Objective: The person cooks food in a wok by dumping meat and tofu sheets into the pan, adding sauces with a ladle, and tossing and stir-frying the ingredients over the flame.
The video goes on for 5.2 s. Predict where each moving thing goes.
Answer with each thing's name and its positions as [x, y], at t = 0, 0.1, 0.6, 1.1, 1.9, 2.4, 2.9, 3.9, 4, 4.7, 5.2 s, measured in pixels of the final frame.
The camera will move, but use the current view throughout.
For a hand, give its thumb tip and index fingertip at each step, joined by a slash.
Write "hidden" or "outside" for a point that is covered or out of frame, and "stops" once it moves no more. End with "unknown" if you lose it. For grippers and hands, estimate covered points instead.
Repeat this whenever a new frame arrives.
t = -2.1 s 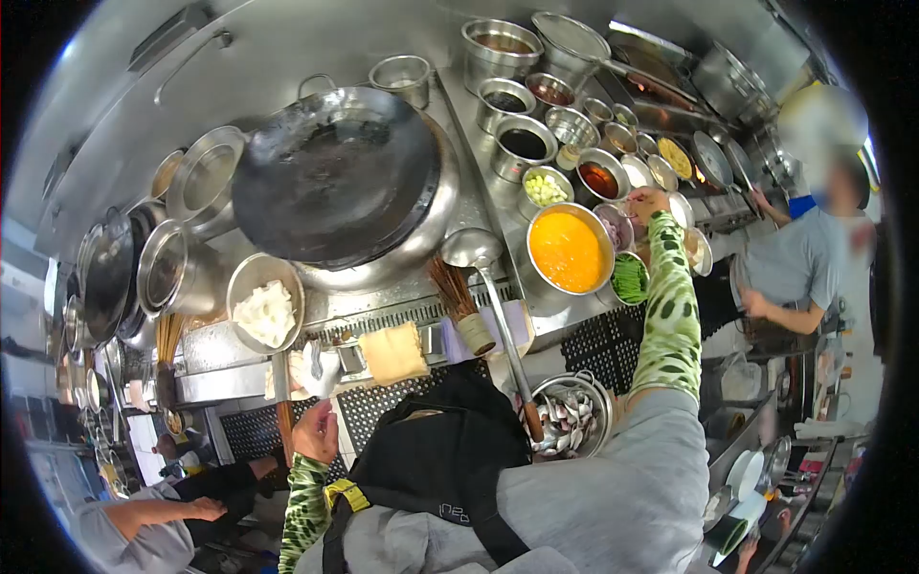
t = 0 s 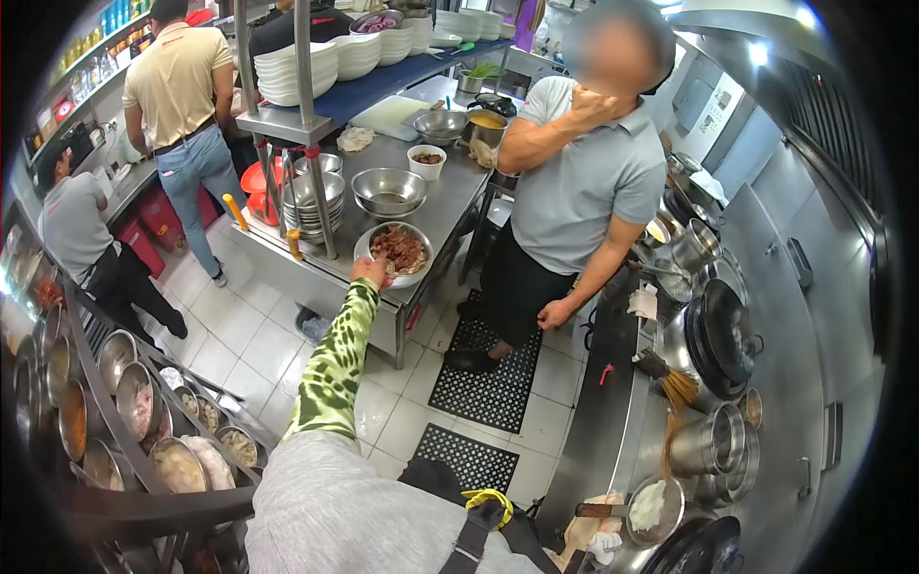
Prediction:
small steel bowl for meat: hidden [411, 253] [627, 465] outside outside hidden hidden hidden hidden outside hidden

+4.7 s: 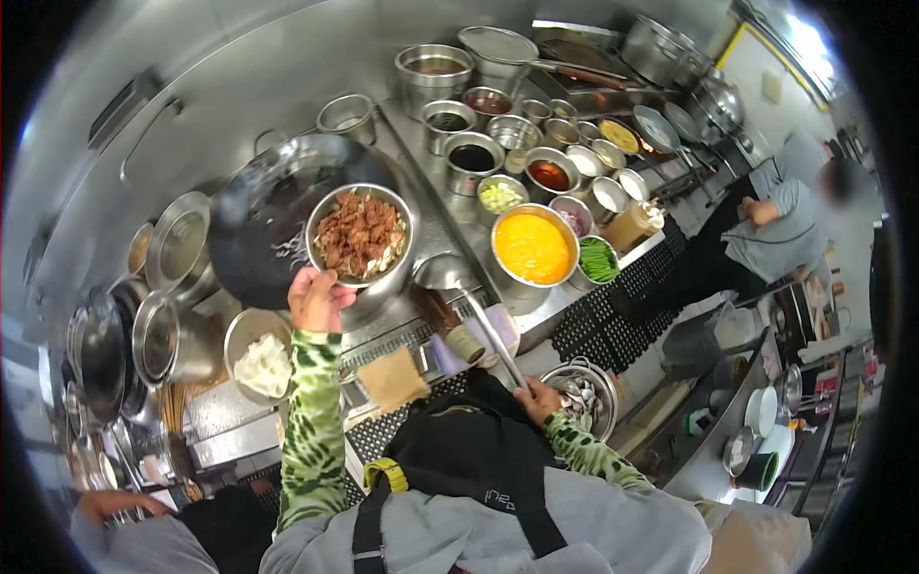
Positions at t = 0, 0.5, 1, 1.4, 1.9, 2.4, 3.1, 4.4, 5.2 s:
small steel bowl for meat: [359, 235] [512, 208] [529, 201] [537, 201] [539, 195] [547, 194] [558, 183] [589, 182] [574, 174]
long steel ladle with wooden grip: [471, 298] [498, 324] stops
small metal seasoning spoon: hidden hidden hidden hidden [631, 135] [630, 154] [631, 151] [659, 183] [606, 157]
left hand: [329, 269]/[327, 278] [479, 226]/[477, 227] [503, 217]/[500, 217] [512, 212]/[510, 211] [518, 202]/[516, 200] [524, 198]/[522, 196] [536, 189]/[533, 188] [567, 185]/[565, 185] [552, 180]/[550, 181]
right hand: [518, 393]/[520, 383] [628, 155]/[627, 153] [599, 145]/[594, 138] [596, 154]/[589, 141] [633, 138]/[637, 142] [640, 152]/[641, 160] [658, 158]/[654, 164] [681, 192]/[678, 197] [624, 158]/[621, 166]

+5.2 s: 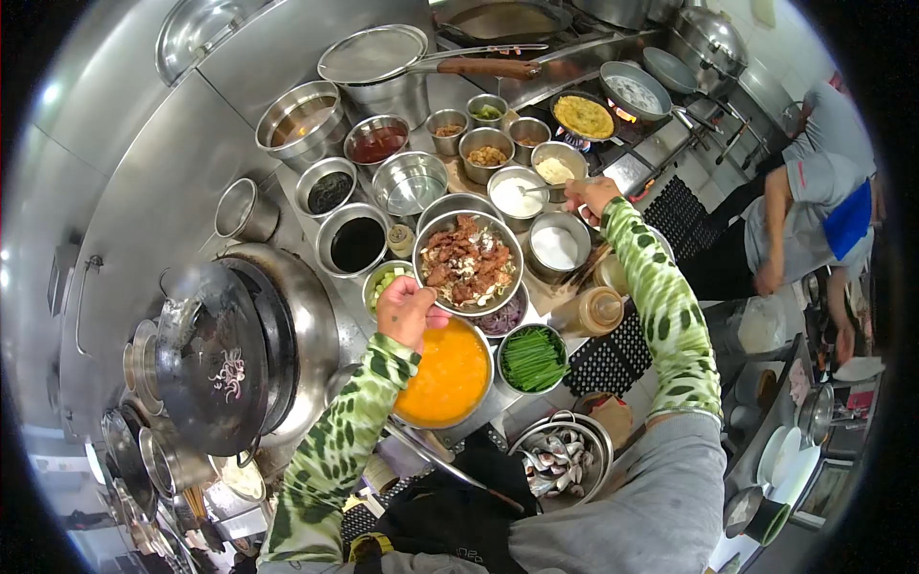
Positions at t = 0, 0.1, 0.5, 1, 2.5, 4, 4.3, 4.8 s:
small steel bowl for meat: [468, 263] [466, 263] [459, 258] [323, 346] [178, 520] hidden hidden hidden
long steel ladle with wooden grip: [414, 443] [414, 443] [414, 443] [414, 443] [206, 370] hidden [225, 413] [206, 369]
small metal seasoning spoon: [543, 188] [551, 183] [567, 194] hidden hidden hidden hidden hidden
left hand: [431, 287]/[427, 291] [428, 288]/[424, 292] [426, 286]/[420, 290] [293, 385]/[291, 384] [198, 540]/[200, 544] outside outside outside
right hand: [570, 183]/[569, 194] [580, 181]/[578, 192] [626, 191]/[623, 204] [646, 220]/[648, 221] [328, 525]/[301, 492] [299, 550]/[270, 536] [287, 512]/[260, 480] [277, 482]/[258, 448]

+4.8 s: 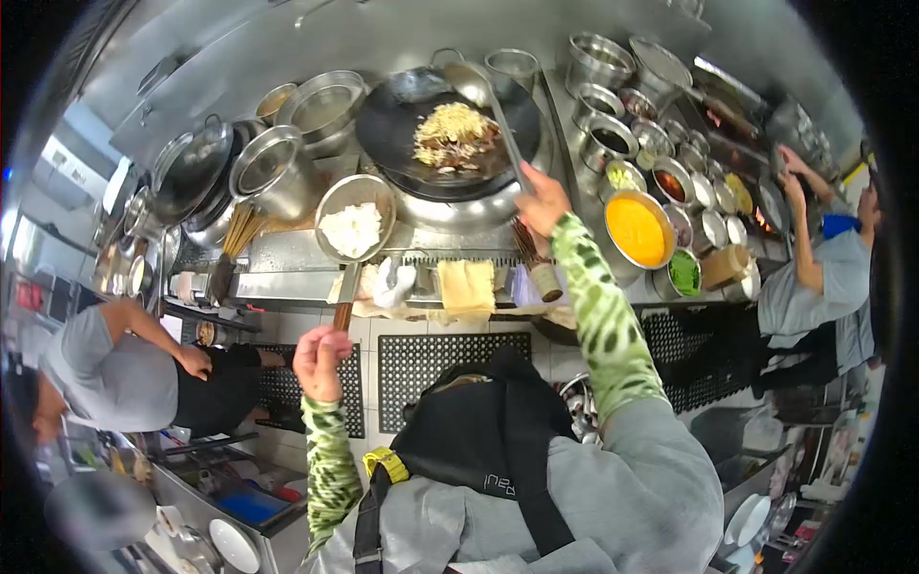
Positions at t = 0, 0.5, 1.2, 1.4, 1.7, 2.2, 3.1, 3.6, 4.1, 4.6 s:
long steel ladle with wooden grip: [491, 103] [513, 154] [532, 186] [532, 188] [518, 120] [443, 133] [502, 170] [464, 141] [454, 130] [500, 111]
black two-handled wok: [448, 129] [448, 129] [448, 127] [444, 127] [447, 127] [448, 122] [441, 148] [444, 134] [451, 156] [445, 127]
left hand: [325, 337]/[327, 329] [396, 286]/[394, 277] [475, 189]/[476, 178] [473, 184]/[472, 176] [464, 189]/[462, 189] [459, 184]/[455, 187] [473, 187]/[455, 195] [455, 200]/[444, 209] [456, 246]/[444, 250] [448, 185]/[445, 179]
right hand: [518, 199]/[520, 167] [533, 243]/[528, 204] [519, 303]/[528, 259] [516, 304]/[529, 259] [527, 236]/[537, 204] [510, 226]/[507, 189] [655, 236]/[631, 200] [598, 219]/[584, 184] [582, 226]/[561, 185] [518, 204]/[529, 173]

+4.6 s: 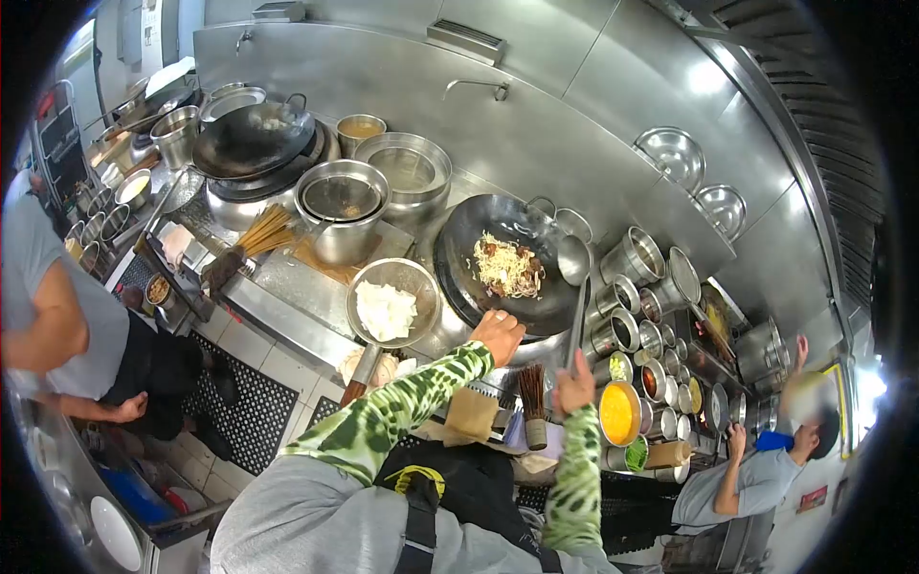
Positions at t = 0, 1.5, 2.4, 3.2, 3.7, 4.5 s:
long steel ladle with wooden grip: [579, 291] [569, 261] [555, 316] [531, 297] [554, 314] [533, 287]
black two-handled wok: [510, 265] [526, 270] [534, 278] [509, 279] [516, 269] [509, 266]
left hand: [521, 338]/[521, 331] [525, 336]/[514, 336] [543, 348]/[529, 347] [526, 354]/[515, 350] [523, 337]/[515, 336] [502, 356]/[515, 328]
right hand: [560, 374]/[576, 351] [562, 338]/[571, 318] [623, 409]/[621, 382] [602, 381]/[597, 366] [619, 409]/[620, 384] [548, 369]/[558, 342]

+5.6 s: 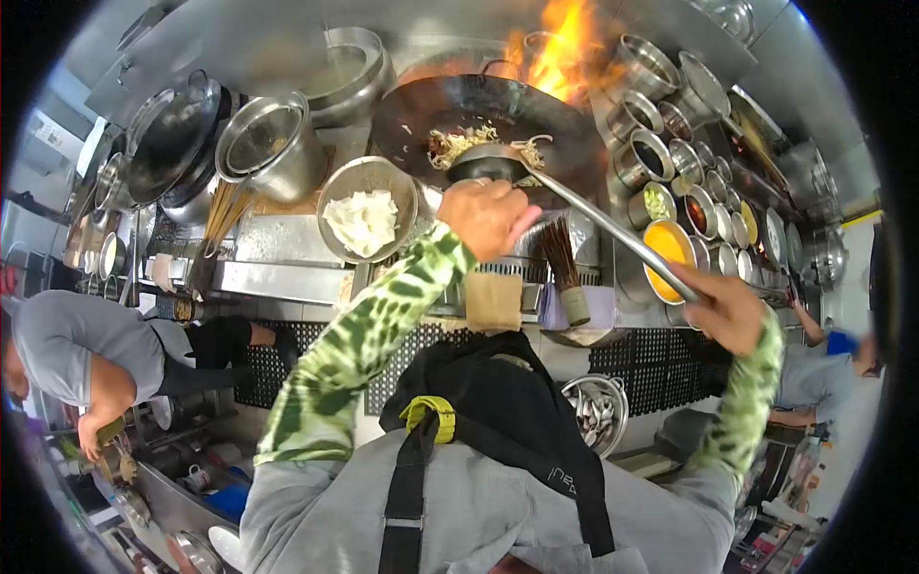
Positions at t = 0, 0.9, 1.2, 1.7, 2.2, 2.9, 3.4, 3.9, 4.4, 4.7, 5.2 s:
long steel ladle with wooden grip: [543, 178] [532, 121] [543, 171] [550, 119] [532, 139] [508, 162] [508, 162] [508, 162] [519, 164] [558, 120] [594, 135]
black two-handled wok: [485, 139] [492, 128] [490, 137] [489, 150] [493, 117] stops
mesh strainer with wooden handle: [366, 210] [366, 210] [366, 210] [366, 210] [366, 210] [366, 210] [366, 210] [368, 211] [357, 131] [413, 78] [491, 53]
left hand: [531, 218]/[505, 220] [508, 253]/[495, 255] [530, 239]/[508, 244] [520, 277]/[502, 280] [518, 200]/[505, 202] [446, 252]/[438, 226] [346, 328]/[353, 329] [357, 350]/[366, 333] [339, 344]/[345, 315] [391, 209]/[393, 206] [445, 166]/[434, 122]
right hand: [693, 313]/[678, 264] [639, 251]/[630, 204] [706, 324]/[692, 273] [647, 280]/[647, 234] [593, 271]/[596, 230] [537, 366]/[533, 361] [522, 331]/[530, 320] [521, 343]/[530, 343] [595, 285]/[579, 275] [579, 296]/[581, 260] [599, 307]/[611, 284]

